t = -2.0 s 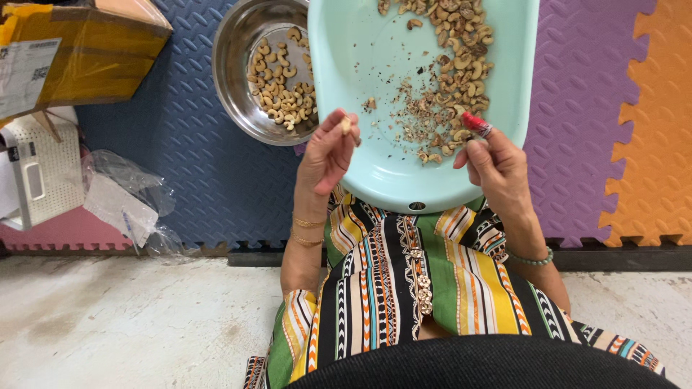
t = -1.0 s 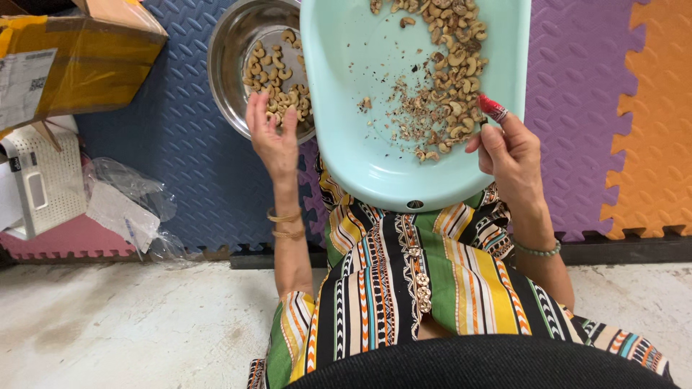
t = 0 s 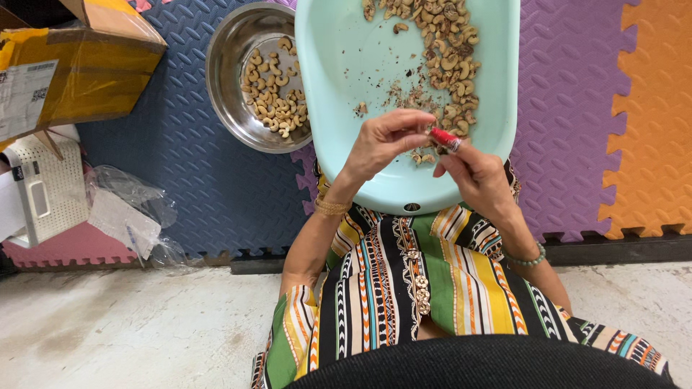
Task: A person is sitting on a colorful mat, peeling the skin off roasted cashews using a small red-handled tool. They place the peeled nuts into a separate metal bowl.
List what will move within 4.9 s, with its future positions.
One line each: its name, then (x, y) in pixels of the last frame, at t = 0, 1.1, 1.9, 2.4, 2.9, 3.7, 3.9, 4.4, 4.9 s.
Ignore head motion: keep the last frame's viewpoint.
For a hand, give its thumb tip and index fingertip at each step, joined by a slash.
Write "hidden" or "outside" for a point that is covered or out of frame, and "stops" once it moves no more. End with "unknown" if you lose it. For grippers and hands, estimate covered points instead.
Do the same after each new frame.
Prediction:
small peeling knife: (440, 148) (430, 156) (429, 159) (428, 157) (424, 158) (422, 154) (423, 153) (422, 154) (423, 162)
cashew nut: (429, 126) (422, 136) (421, 143) (417, 147) (414, 146) stops
left hand: (427, 139)/(433, 117) (411, 136)/(415, 124) (413, 144)/(416, 130) (410, 149)/(411, 135) (406, 150)/(408, 136) stops
right hand: (444, 156)/(433, 147) (435, 163)/(426, 161) (433, 163)/(426, 153) (430, 162)/(423, 150) (427, 166)/(423, 147) (425, 160)/(420, 145) (426, 157)/(419, 145) (429, 160)/(418, 140) (426, 168)/(420, 146)

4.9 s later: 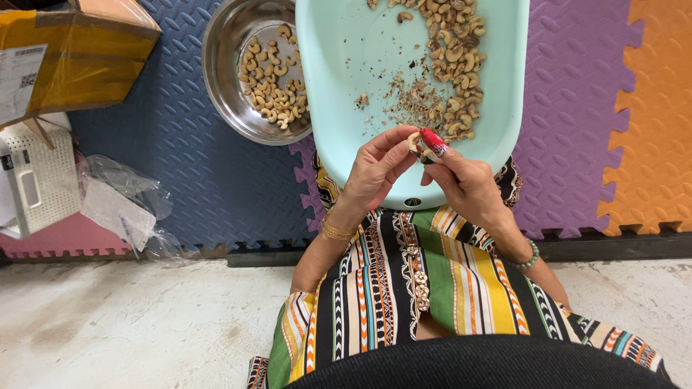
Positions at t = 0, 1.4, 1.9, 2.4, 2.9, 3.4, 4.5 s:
small peeling knife: (426, 158) (424, 148) (424, 149) (421, 150) (432, 144) (424, 158) (419, 155)
right hand: (430, 164)/(424, 141) (432, 157)/(421, 158) (428, 159)/(424, 142) (427, 159)/(419, 159) (437, 150)/(422, 144) (428, 166)/(422, 147) (429, 165)/(419, 156)

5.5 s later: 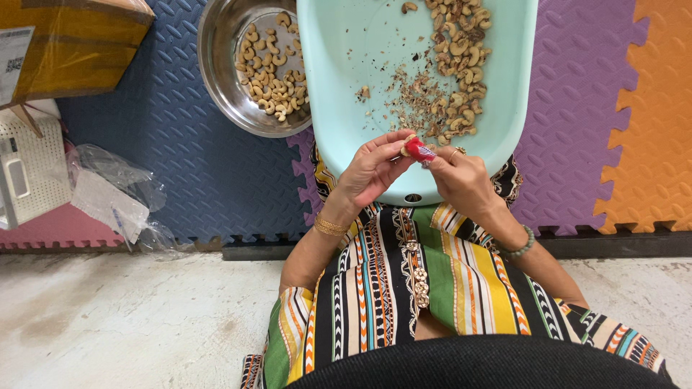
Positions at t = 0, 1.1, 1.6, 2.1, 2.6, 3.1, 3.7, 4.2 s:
cashew nut: (407, 146) (408, 131) (407, 135) (407, 137) (410, 135) (404, 137) (403, 141) (406, 143)
left hand: (399, 144)/(411, 132) (398, 137)/(405, 122) (398, 138)/(403, 121) (398, 140)/(403, 123) (404, 140)/(409, 122) (403, 147)/(401, 121) (405, 151)/(404, 125) (410, 153)/(405, 126)
right hand: (435, 160)/(425, 165) (420, 159)/(416, 136) (422, 160)/(417, 137) (420, 161)/(416, 153) (424, 157)/(413, 146) (424, 161)/(418, 138) (425, 160)/(420, 160) (427, 156)/(416, 151)

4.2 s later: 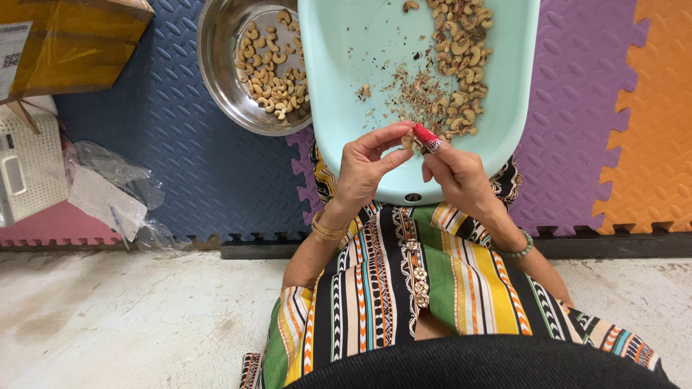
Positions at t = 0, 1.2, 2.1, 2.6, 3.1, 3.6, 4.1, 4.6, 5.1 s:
right hand: (429, 155)/(418, 150) (423, 158)/(418, 161) (423, 159)/(416, 162) (421, 153)/(412, 153) (419, 151)/(413, 151) (425, 154)/(414, 136) (420, 155)/(417, 160) (423, 157)/(413, 148) (423, 158)/(417, 162)

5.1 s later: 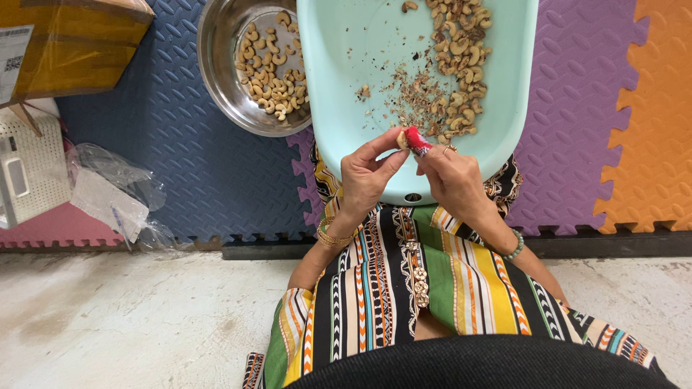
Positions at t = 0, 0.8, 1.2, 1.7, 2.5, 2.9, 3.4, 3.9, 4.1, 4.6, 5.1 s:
small peeling knife: (416, 151) (422, 148) (418, 153) (418, 158) (421, 155) (424, 155) (419, 153) (421, 155) (420, 154) (422, 153) (470, 126)
cashew nut: (402, 139) (406, 142) (403, 143) (405, 151) (406, 145) (407, 144) (406, 144) (409, 149) (408, 147) (407, 150) (280, 111)
left hand: (408, 153)/(398, 126) (410, 155)/(403, 130) (407, 155)/(400, 130) (411, 161)/(406, 136) (408, 158)/(401, 133) (409, 155)/(402, 132) (402, 147)/(406, 129) (407, 153)/(407, 134) (407, 152)/(407, 133) (406, 155)/(408, 133) (288, 121)/(270, 99)
right hand: (422, 159)/(416, 163) (428, 153)/(416, 134) (422, 162)/(414, 145) (426, 166)/(423, 173) (424, 161)/(422, 171) (427, 163)/(423, 171) (424, 162)/(421, 168) (428, 161)/(422, 166) (424, 161)/(421, 167) (428, 160)/(414, 143) (472, 130)/(461, 106)

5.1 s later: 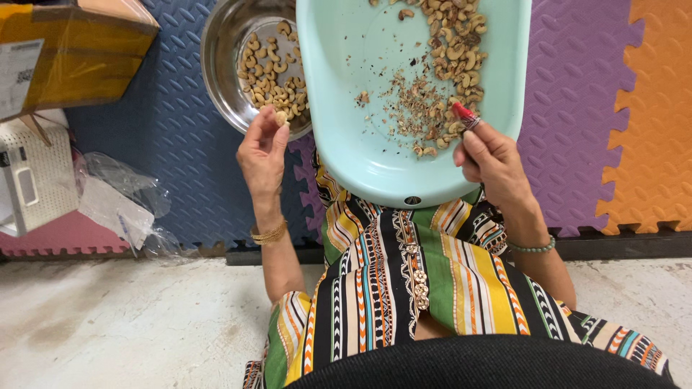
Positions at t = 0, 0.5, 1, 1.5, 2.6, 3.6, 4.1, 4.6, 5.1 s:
small peeling knife: (466, 131) (481, 130) (483, 125) (447, 127) (434, 144) (426, 145) (428, 139) (425, 131) (437, 131)
cashew nut: hidden hidden hidden (431, 109) (424, 129) (421, 128) (421, 129) (418, 126) (414, 125)
left hand: (287, 127)/(270, 106) (442, 59)/(441, 47) (432, 85)/(434, 76) (417, 109)/(425, 106) (414, 135)/(421, 115) (413, 137)/(414, 115) (416, 140)/(414, 117) (413, 141)/(407, 119) (410, 136)/(408, 116)
right hand: (467, 135)/(457, 110) (483, 129)/(469, 115) (481, 127)/(477, 101) (448, 135)/(444, 108) (437, 150)/(429, 144) (426, 148)/(419, 145) (429, 145)/(425, 128) (426, 141)/(420, 122) (433, 140)/(428, 110)

